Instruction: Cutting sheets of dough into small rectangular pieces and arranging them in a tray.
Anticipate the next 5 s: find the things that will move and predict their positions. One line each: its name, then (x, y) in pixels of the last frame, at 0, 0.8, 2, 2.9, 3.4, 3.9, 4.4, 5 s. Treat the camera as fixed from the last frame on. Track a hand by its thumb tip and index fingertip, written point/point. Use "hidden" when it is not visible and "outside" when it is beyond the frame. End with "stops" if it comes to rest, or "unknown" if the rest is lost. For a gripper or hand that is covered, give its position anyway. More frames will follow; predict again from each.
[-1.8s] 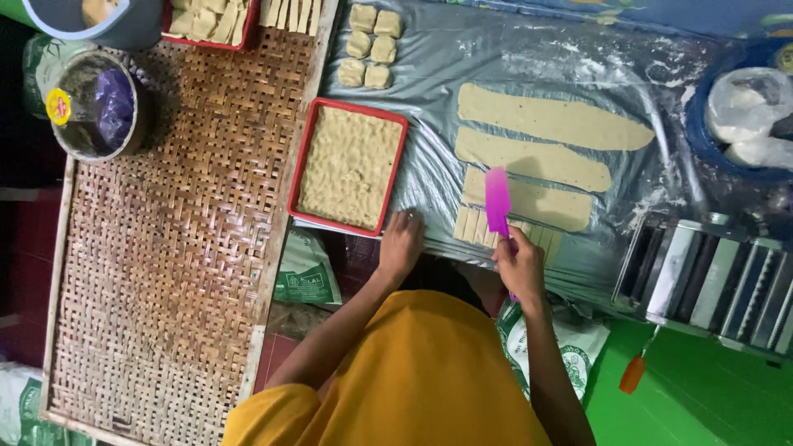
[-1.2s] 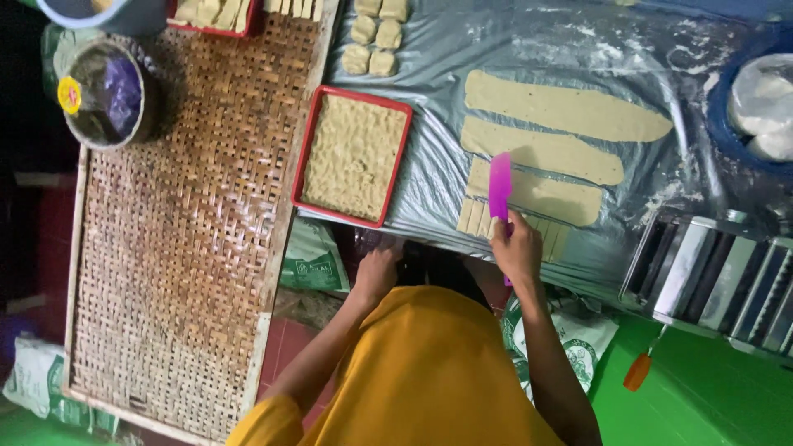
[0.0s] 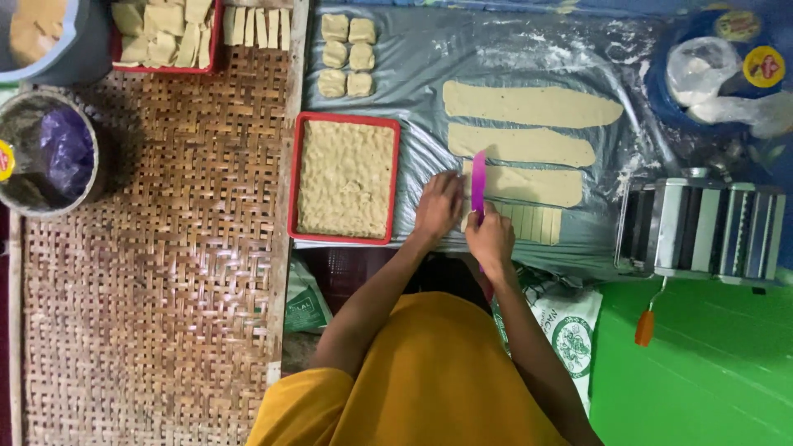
pink plastic knife: (478, 199) (473, 202) (471, 207) (473, 224) (485, 206) stops
left hand: (460, 197)/(463, 181) (460, 196)/(466, 176) (459, 197)/(465, 176) (460, 199)/(467, 177) (463, 206)/(473, 181) (476, 211)/(476, 179) stops
right hand: (476, 213)/(480, 209) (469, 218)/(470, 214) (465, 223)/(470, 224) (464, 241)/(468, 245) (481, 218)/(481, 221) (480, 219)/(483, 216) (474, 219)/(478, 214) (472, 218)/(478, 213)

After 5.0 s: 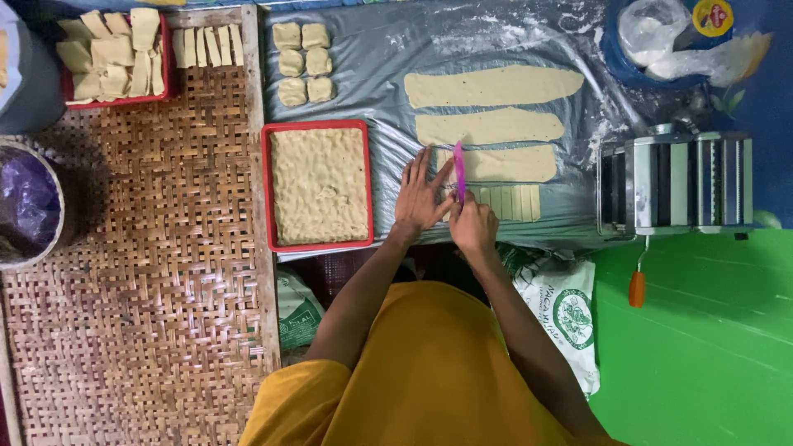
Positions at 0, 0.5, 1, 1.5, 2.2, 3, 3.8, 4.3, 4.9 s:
pink plastic knife: (461, 188) (465, 207) (470, 218) (475, 198) (471, 190) (469, 188) (471, 207) (473, 209) (483, 189)
right hand: (456, 204)/(462, 198) (458, 226)/(467, 221) (466, 231)/(470, 228) (477, 211)/(478, 208) (471, 203)/(472, 199) (463, 205)/(467, 202) (467, 223)/(472, 223) (470, 226)/(472, 224) (486, 206)/(487, 197)

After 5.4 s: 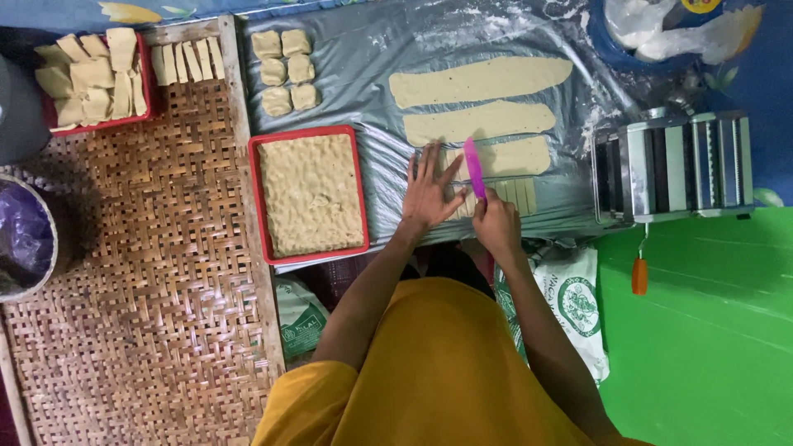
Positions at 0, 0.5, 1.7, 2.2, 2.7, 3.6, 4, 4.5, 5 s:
pink plastic knife: (478, 186) (477, 187) (479, 203) (481, 208) (482, 182) (482, 185) (482, 185) (487, 196) (491, 209)
right hand: (481, 200)/(481, 192) (480, 202)/(480, 195) (481, 220)/(480, 216) (481, 227)/(483, 222) (486, 194)/(486, 189) (484, 199)/(486, 195) (483, 197)/(485, 196) (485, 214)/(488, 209) (485, 230)/(490, 229)

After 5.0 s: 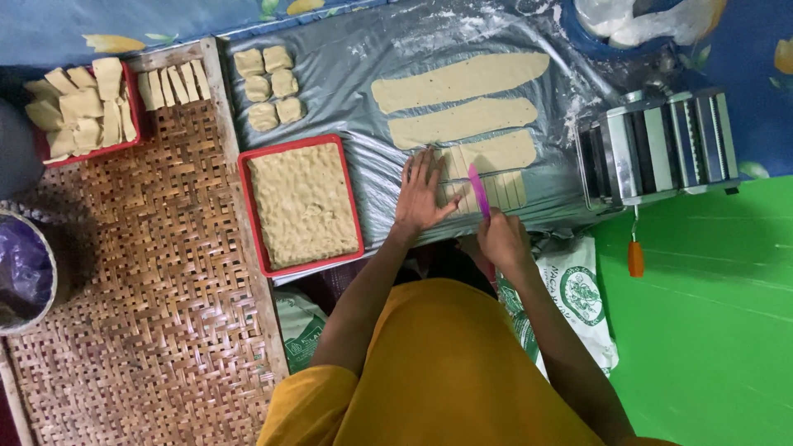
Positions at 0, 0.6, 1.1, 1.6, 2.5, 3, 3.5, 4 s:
pink plastic knife: (483, 204) (490, 173) (492, 181) (489, 179) (485, 177) (483, 177) (491, 194) (491, 193)
left hand: (462, 199)/(444, 159) (462, 200)/(445, 159) (464, 195)/(457, 168) (481, 181)/(473, 152) (479, 183)/(469, 149) (481, 181)/(467, 150) (474, 180)/(468, 150) (469, 188)/(464, 160)
right hand: (479, 226)/(485, 225) (489, 188)/(490, 184) (495, 192)/(496, 191) (492, 190)/(493, 188) (488, 190)/(488, 189) (485, 191)/(484, 194) (491, 213)/(496, 214) (493, 209)/(495, 209)

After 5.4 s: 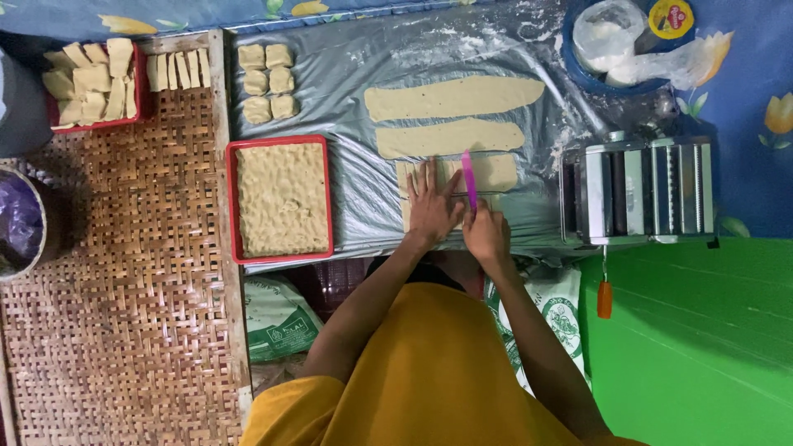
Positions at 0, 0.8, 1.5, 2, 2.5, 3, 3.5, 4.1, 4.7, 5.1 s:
pink plastic knife: (472, 196) (474, 208) (477, 204) (480, 199) (478, 197) (475, 194) (476, 214) (474, 209) (487, 203) (483, 199)
right hand: (470, 213)/(474, 209) (473, 226)/(479, 229) (473, 218)/(478, 222) (480, 210)/(484, 209) (478, 210)/(482, 207) (472, 215)/(477, 213) (475, 230)/(481, 232) (473, 222)/(478, 226) (486, 214)/(491, 213) (482, 210)/(485, 209)

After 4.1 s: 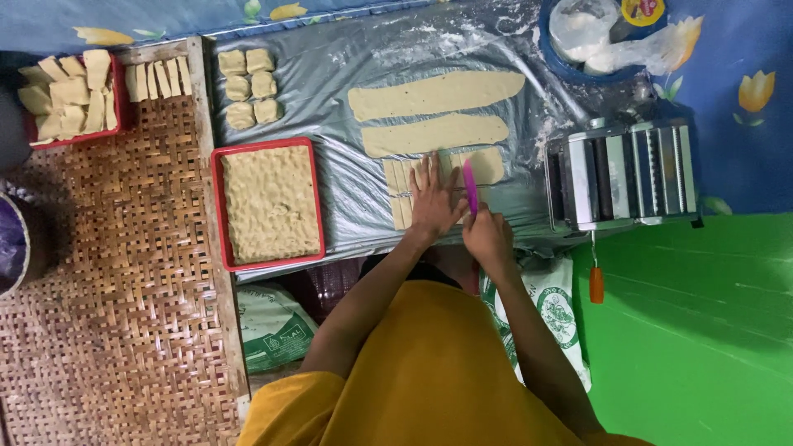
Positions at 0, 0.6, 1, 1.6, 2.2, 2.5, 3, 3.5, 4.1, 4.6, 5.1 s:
pink plastic knife: (472, 202) (484, 196) (480, 191) (480, 189) (479, 192) (480, 205) (486, 213) (488, 185) (486, 187) (484, 187) (490, 210)
left hand: (467, 203)/(458, 171) (470, 203)/(468, 172) (472, 203)/(468, 173) (472, 204)/(468, 173) (471, 204)/(466, 171) (472, 204)/(465, 170) (472, 201)/(465, 173) (471, 204)/(464, 173) (474, 205)/(467, 174) (474, 209)/(463, 179) (473, 233)/(464, 207)
right hand: (472, 215)/(476, 219) (484, 207)/(488, 206) (480, 203)/(483, 202) (479, 203)/(481, 201) (478, 206)/(483, 208) (481, 219)/(485, 224) (486, 226)/(488, 232) (488, 200)/(489, 201) (484, 201)/(487, 199) (480, 205)/(483, 203) (489, 227)/(492, 226)

